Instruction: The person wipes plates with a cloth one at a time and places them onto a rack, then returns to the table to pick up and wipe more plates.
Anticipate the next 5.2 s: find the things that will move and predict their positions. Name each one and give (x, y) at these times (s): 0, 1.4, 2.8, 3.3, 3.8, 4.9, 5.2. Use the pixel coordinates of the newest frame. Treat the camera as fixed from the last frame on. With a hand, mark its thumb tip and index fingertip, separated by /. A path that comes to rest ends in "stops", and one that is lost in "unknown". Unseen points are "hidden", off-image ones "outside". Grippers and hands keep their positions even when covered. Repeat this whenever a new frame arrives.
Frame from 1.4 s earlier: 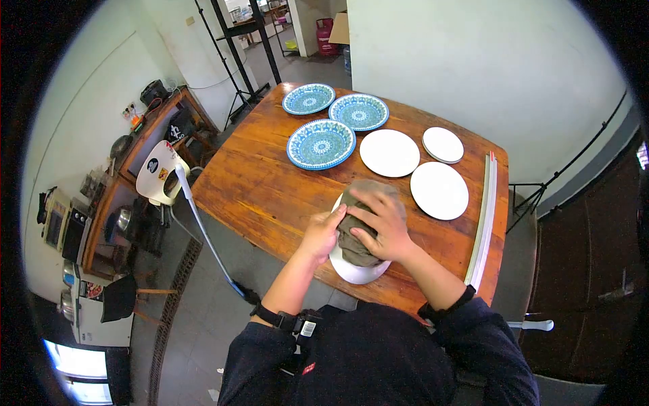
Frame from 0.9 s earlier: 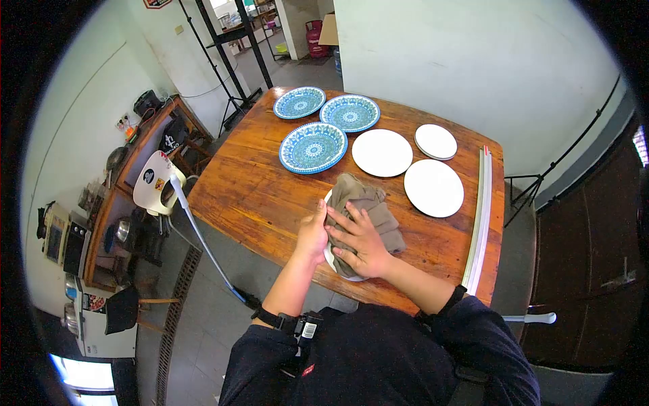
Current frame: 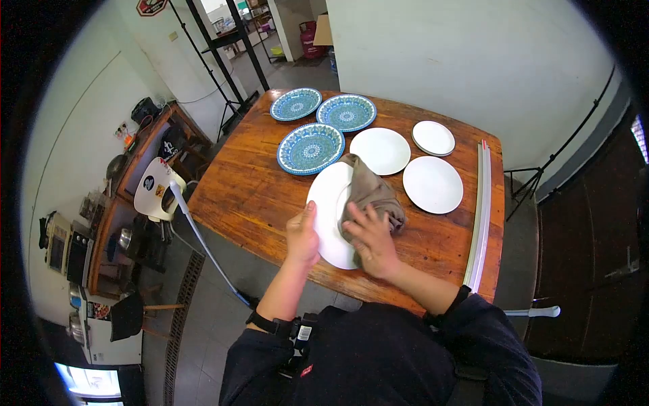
large white plate: (340, 215) (332, 217) (170, 380) outside outside outside outside
olive-brown cloth: (372, 203) (390, 250) hidden hidden hidden hidden hidden
left hand: (311, 202)/(325, 203) (281, 203)/(299, 200) outside outside outside outside outside
right hand: (354, 242)/(344, 225) (397, 206)/(394, 175) (172, 374)/(169, 366) outside outside outside outside

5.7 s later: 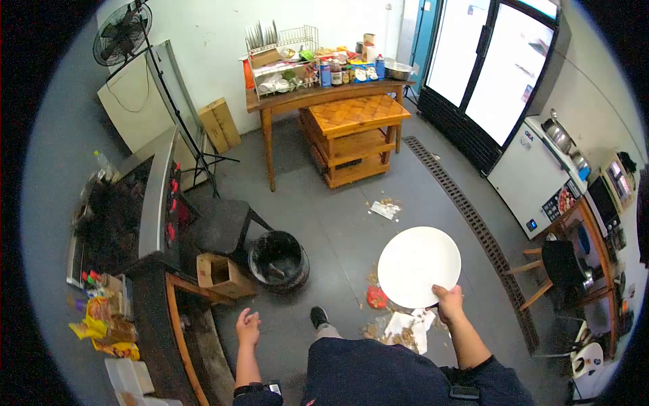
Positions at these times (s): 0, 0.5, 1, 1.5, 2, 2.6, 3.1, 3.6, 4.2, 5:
large white plate: (419, 267) (374, 205) (357, 123) (303, 23) (282, 27) (280, 32) (279, 31) (278, 33) (278, 33) hidden
left hand: (256, 314)/(249, 308) (224, 245)/(221, 242) (222, 182)/(219, 181) (243, 90)/(239, 88) (235, 93)/(231, 93) (234, 97)/(231, 97) (232, 102)/(230, 102) (234, 124)/(230, 126) (253, 204)/(249, 205) (313, 239)/(308, 234)
right hand: (435, 287)/(434, 281) (383, 218)/(385, 217) (363, 124)/(362, 128) (306, 21)/(308, 21) (285, 24)/(287, 24) (281, 28)/(284, 29) (277, 26)/(283, 30) (279, 47)/(281, 41) (393, 210)/(406, 211) (411, 392)/(417, 399)

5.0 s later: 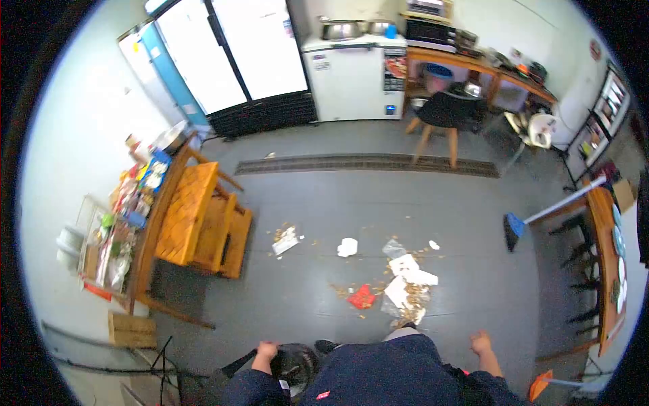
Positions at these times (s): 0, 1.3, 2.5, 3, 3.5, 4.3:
large white plate: (620, 302) (620, 302) (620, 302) (619, 299) (617, 301) (627, 285)
left hand: (281, 348)/(274, 347) (544, 235)/(536, 229) (606, 238)/(605, 235) (609, 246)/(608, 244) (606, 266)/(604, 262) (610, 253)/(608, 249)
right hand: (471, 334)/(480, 329) (565, 346)/(565, 350) (618, 300)/(617, 303) (617, 308)/(614, 311) (616, 310)/(614, 310) (627, 295)/(626, 294)

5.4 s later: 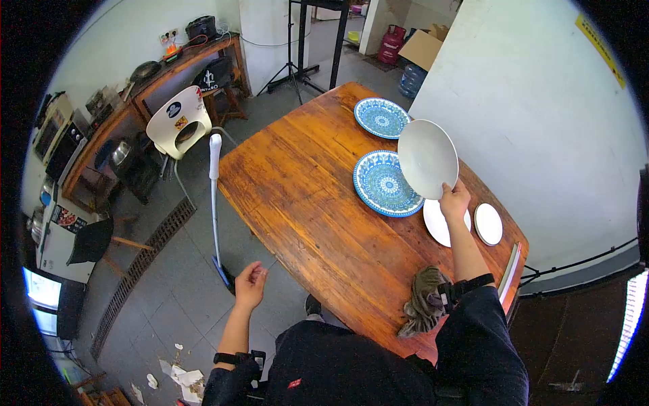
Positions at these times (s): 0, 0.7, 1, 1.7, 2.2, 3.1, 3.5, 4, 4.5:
large white plate: (428, 159) (444, 187) (434, 258) (344, 365) (338, 388) (372, 387) (397, 367) (398, 368) (419, 376)
olive-brown cloth: (425, 299) (425, 299) (425, 299) (424, 295) (313, 368) (367, 364) (392, 362) (414, 329) (432, 314)
left hand: (265, 272)/(261, 264) (274, 294)/(269, 285) (324, 309)/(349, 299) (314, 375)/(327, 360) outside/(317, 387) outside/(349, 390) (349, 393)/(370, 370) (360, 400)/(365, 371) (383, 394)/(392, 371)
right hand: (446, 185)/(448, 178) (456, 213)/(457, 208) (467, 278)/(459, 270) (433, 309)/(445, 287) outside/(314, 399) (404, 393)/(381, 394) outside (436, 362)/(429, 354) (454, 350)/(456, 338)

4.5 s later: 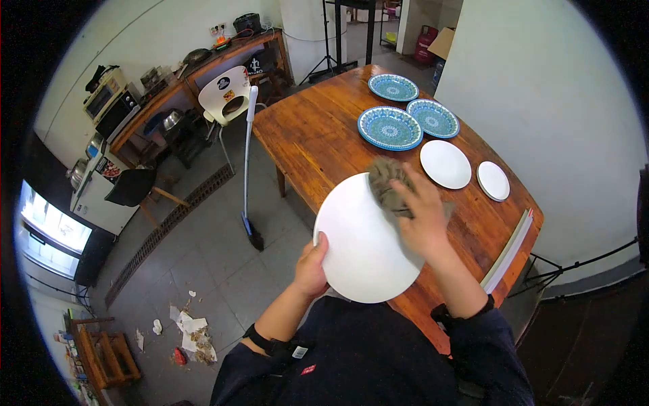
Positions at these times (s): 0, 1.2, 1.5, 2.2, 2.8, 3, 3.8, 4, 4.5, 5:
large white plate: (368, 238) (331, 242) (340, 246) (324, 231) (326, 238) (326, 235) (332, 225) (341, 241) (344, 236) (349, 223)
olive-brown cloth: (396, 193) (356, 211) (350, 213) (354, 250) (342, 245) (347, 244) (407, 212) (362, 197) (343, 224) (371, 241)
left hand: (321, 233)/(343, 227) (295, 239)/(314, 232) (304, 237)/(322, 230) (272, 233)/(299, 221) (280, 224)/(306, 218) (284, 217)/(308, 215) (292, 230)/(311, 220) (315, 229)/(334, 228) (279, 221)/(322, 210) (312, 215)/(332, 211)
right hand: (409, 214)/(400, 182) (361, 243)/(341, 212) (344, 239)/(321, 213) (365, 286)/(334, 269) (350, 283)/(317, 258) (354, 281)/(326, 253) (409, 188)/(411, 175) (354, 213)/(345, 186) (336, 268)/(314, 254) (378, 288)/(360, 276)

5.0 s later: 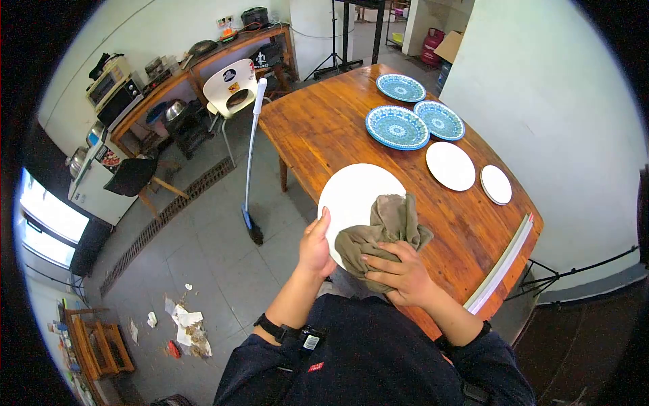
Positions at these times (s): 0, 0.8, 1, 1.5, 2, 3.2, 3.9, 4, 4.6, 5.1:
large white plate: (363, 218) (385, 233) (383, 231) (398, 214) (358, 250) (162, 327) (120, 352) (116, 352) (95, 379) hidden
olive-brown cloth: (383, 238) (397, 212) (410, 204) (469, 227) (415, 280) hidden hidden hidden hidden hidden
left hand: (327, 209)/(346, 206) (353, 228)/(361, 220) (361, 225)/(368, 221) (367, 207)/(375, 206) (356, 291)/(372, 272) outside outside outside outside unknown
right hand: (389, 285)/(373, 272) (379, 250)/(353, 227) (400, 218)/(400, 187) (476, 219)/(483, 198) (419, 195)/(382, 212) (161, 319)/(159, 312) (117, 345)/(116, 340) (113, 345)/(112, 340) (92, 374)/(90, 369) unknown

